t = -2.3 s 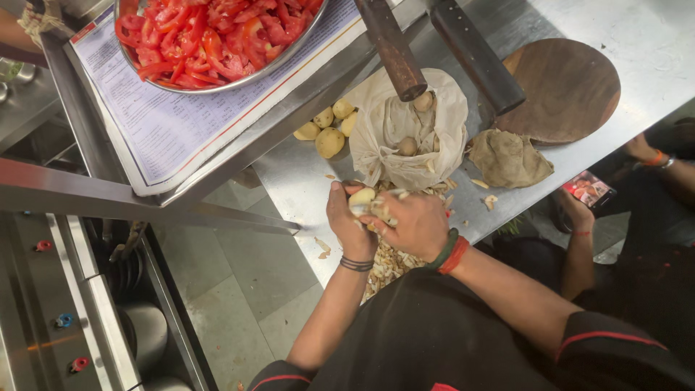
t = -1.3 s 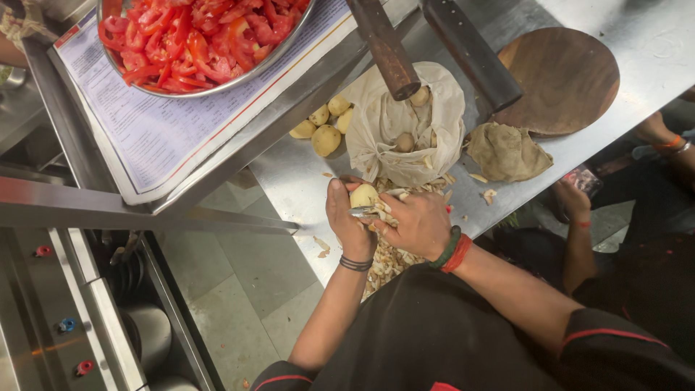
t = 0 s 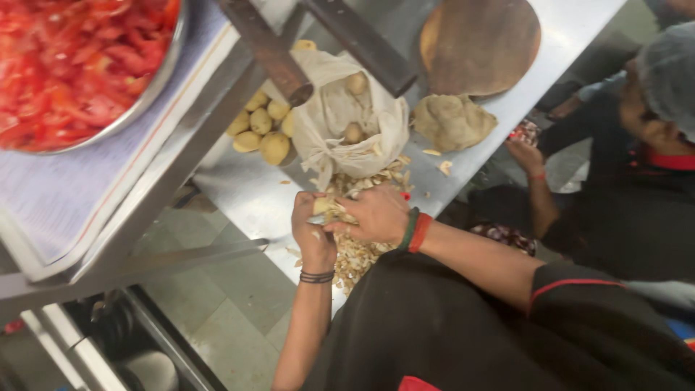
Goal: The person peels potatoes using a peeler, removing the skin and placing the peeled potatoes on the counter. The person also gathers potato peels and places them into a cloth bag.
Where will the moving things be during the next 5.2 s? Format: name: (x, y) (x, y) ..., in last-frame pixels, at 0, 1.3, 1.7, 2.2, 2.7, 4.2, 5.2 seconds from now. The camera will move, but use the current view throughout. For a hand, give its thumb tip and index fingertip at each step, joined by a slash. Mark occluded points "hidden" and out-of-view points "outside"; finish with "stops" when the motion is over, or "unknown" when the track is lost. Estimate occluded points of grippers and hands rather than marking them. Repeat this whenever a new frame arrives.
red-handled peeler: (324, 218) (323, 221) (330, 214) (337, 202) (349, 227) (425, 224) (362, 223)
left hand: (307, 199)/(315, 200) (320, 203)/(322, 199) (309, 201)/(326, 202) (318, 204)/(326, 202) (291, 165)/(300, 155) (474, 91)/(464, 84) (372, 239)/(374, 236)
right hand: (329, 232)/(335, 200) (338, 230)/(332, 207) (337, 223)/(331, 197) (337, 229)/(344, 212) (357, 238)/(368, 232) (420, 237)/(429, 237) (360, 203)/(357, 200)

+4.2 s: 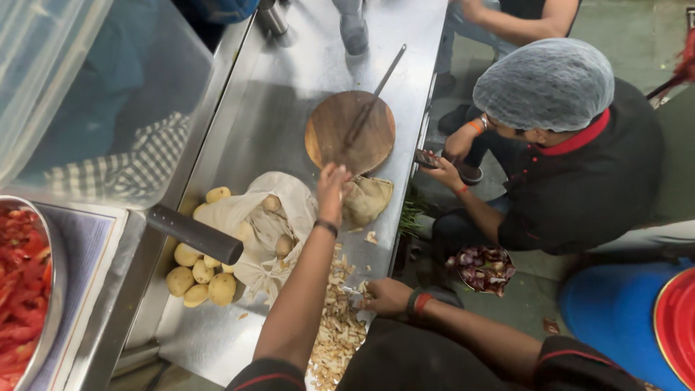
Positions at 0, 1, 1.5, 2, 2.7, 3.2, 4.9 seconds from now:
red-handled peeler: (356, 291) (316, 307) (292, 322) (297, 317) (303, 337) (298, 329) (298, 329)
clear plastic container lid: (38, 71) (38, 71) (38, 71) (38, 71) (38, 71) outside outside
left hand: (341, 168)/(335, 163) (316, 330)/(319, 324) (288, 346)/(287, 343) (298, 335)/(276, 315) (295, 371)/(290, 362) outside outside
right hand: (358, 305)/(370, 298) (284, 308)/(282, 306) (283, 322)/(287, 326) (290, 323)/(289, 318) (305, 241)/(288, 222) outside (48, 45)/(53, 36)

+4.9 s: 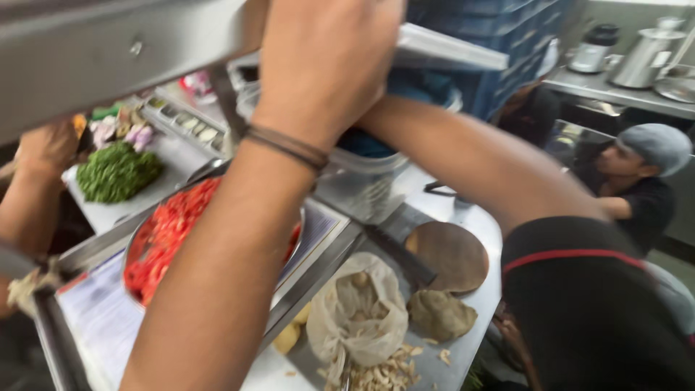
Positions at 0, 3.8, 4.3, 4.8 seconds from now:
right hand: (362, 95)/(362, 92) (455, 265)/(469, 254) (451, 282)/(458, 273) (404, 305)/(402, 292)

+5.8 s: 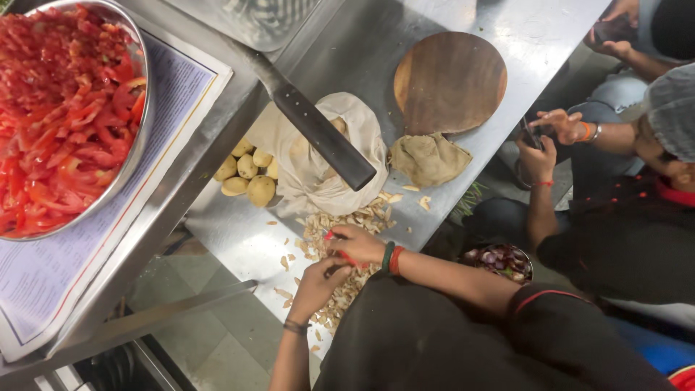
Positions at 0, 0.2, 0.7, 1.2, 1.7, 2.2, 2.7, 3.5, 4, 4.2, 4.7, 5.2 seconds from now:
red-handled peeler: (341, 252) (342, 216) (368, 206) (365, 207) (367, 218) (341, 255) (382, 181) (337, 197) (319, 258) (336, 211) (291, 282) (303, 271)
small potato: hidden hidden hidden hidden hidden (302, 269) (274, 300) (299, 280) (299, 281) (295, 282) (294, 271) (294, 270)
white cloth bag: (324, 155) (324, 155) (324, 155) (325, 156) (326, 157) (299, 182) (319, 142) (296, 179) (294, 200) (296, 210) stops
left hand: (343, 269)/(344, 269) (319, 231)/(323, 229) (373, 213)/(363, 178) (355, 205)/(355, 182) (279, 171)/(288, 162) (276, 263)/(293, 254) (256, 297)/(265, 289) (282, 271)/(293, 266) (282, 275)/(291, 268) (279, 272)/(285, 266) (268, 267)/(281, 263) (259, 271)/(280, 257)
right hand: (326, 244)/(330, 245) (347, 228)/(354, 227) (374, 214)/(376, 224) (371, 216)/(372, 223) (362, 220)/(370, 231) (339, 263)/(332, 251) (342, 150)/(344, 142) (343, 206)/(337, 188) (335, 260)/(325, 254) (345, 230)/(339, 232) (309, 285)/(314, 284) (309, 275)/(318, 278)

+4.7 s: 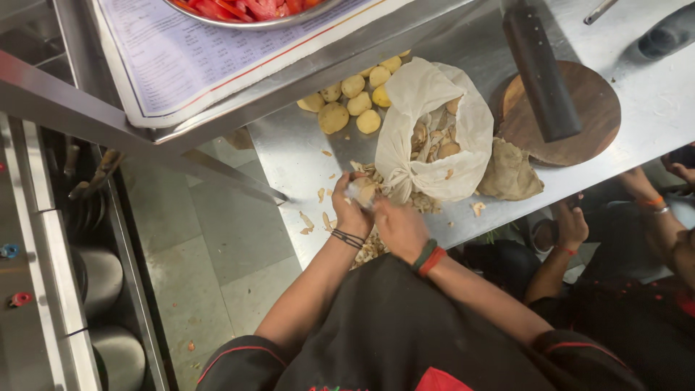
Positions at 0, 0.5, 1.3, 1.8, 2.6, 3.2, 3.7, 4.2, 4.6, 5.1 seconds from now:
red-handled peeler: (362, 195) (374, 195) (369, 179) (354, 200) (360, 206) (362, 199) (381, 172) (357, 199) (374, 172) (357, 198)
left hand: (345, 172)/(359, 175) (337, 170)/(361, 170) (333, 168)/(353, 173) (329, 170)/(362, 169) (328, 170)/(367, 172) (339, 165)/(370, 170) (337, 164)/(366, 172) (329, 166)/(360, 168) (321, 165)/(350, 170) (321, 160)/(355, 167)
right hand: (379, 208)/(379, 210) (381, 200)/(381, 209) (381, 196)/(378, 208) (376, 197)/(376, 205) (380, 201)/(376, 201) (384, 202)/(380, 203) (392, 189)/(392, 201) (381, 206)/(380, 206) (378, 195)/(375, 200) (375, 202)/(375, 207)

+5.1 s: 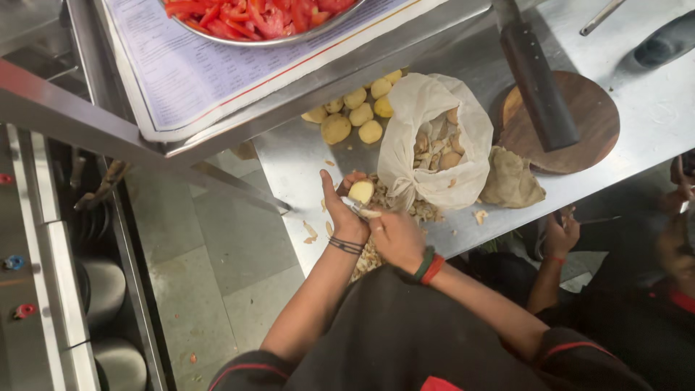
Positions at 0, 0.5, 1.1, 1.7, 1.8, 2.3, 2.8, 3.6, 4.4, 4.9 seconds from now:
red-handled peeler: (358, 210) (360, 210) (367, 212) (387, 197) (388, 199) (371, 197) (367, 202) (367, 200) (366, 211) (369, 215)
left hand: (322, 172)/(356, 179) (329, 173)/(367, 178) (337, 174)/(365, 176) (360, 188)/(372, 186) (363, 185)/(373, 186) (367, 192)/(372, 193) (357, 186)/(366, 193) (350, 180)/(361, 189) (343, 180)/(365, 195) (364, 175)/(372, 189)
right hand: (376, 213)/(377, 218) (379, 207)/(377, 211) (377, 221)/(372, 215) (374, 215)/(381, 199) (374, 217)/(383, 210) (368, 222)/(386, 215) (370, 216)/(379, 205) (370, 221)/(379, 207) (371, 216)/(370, 195) (370, 223)/(376, 200)

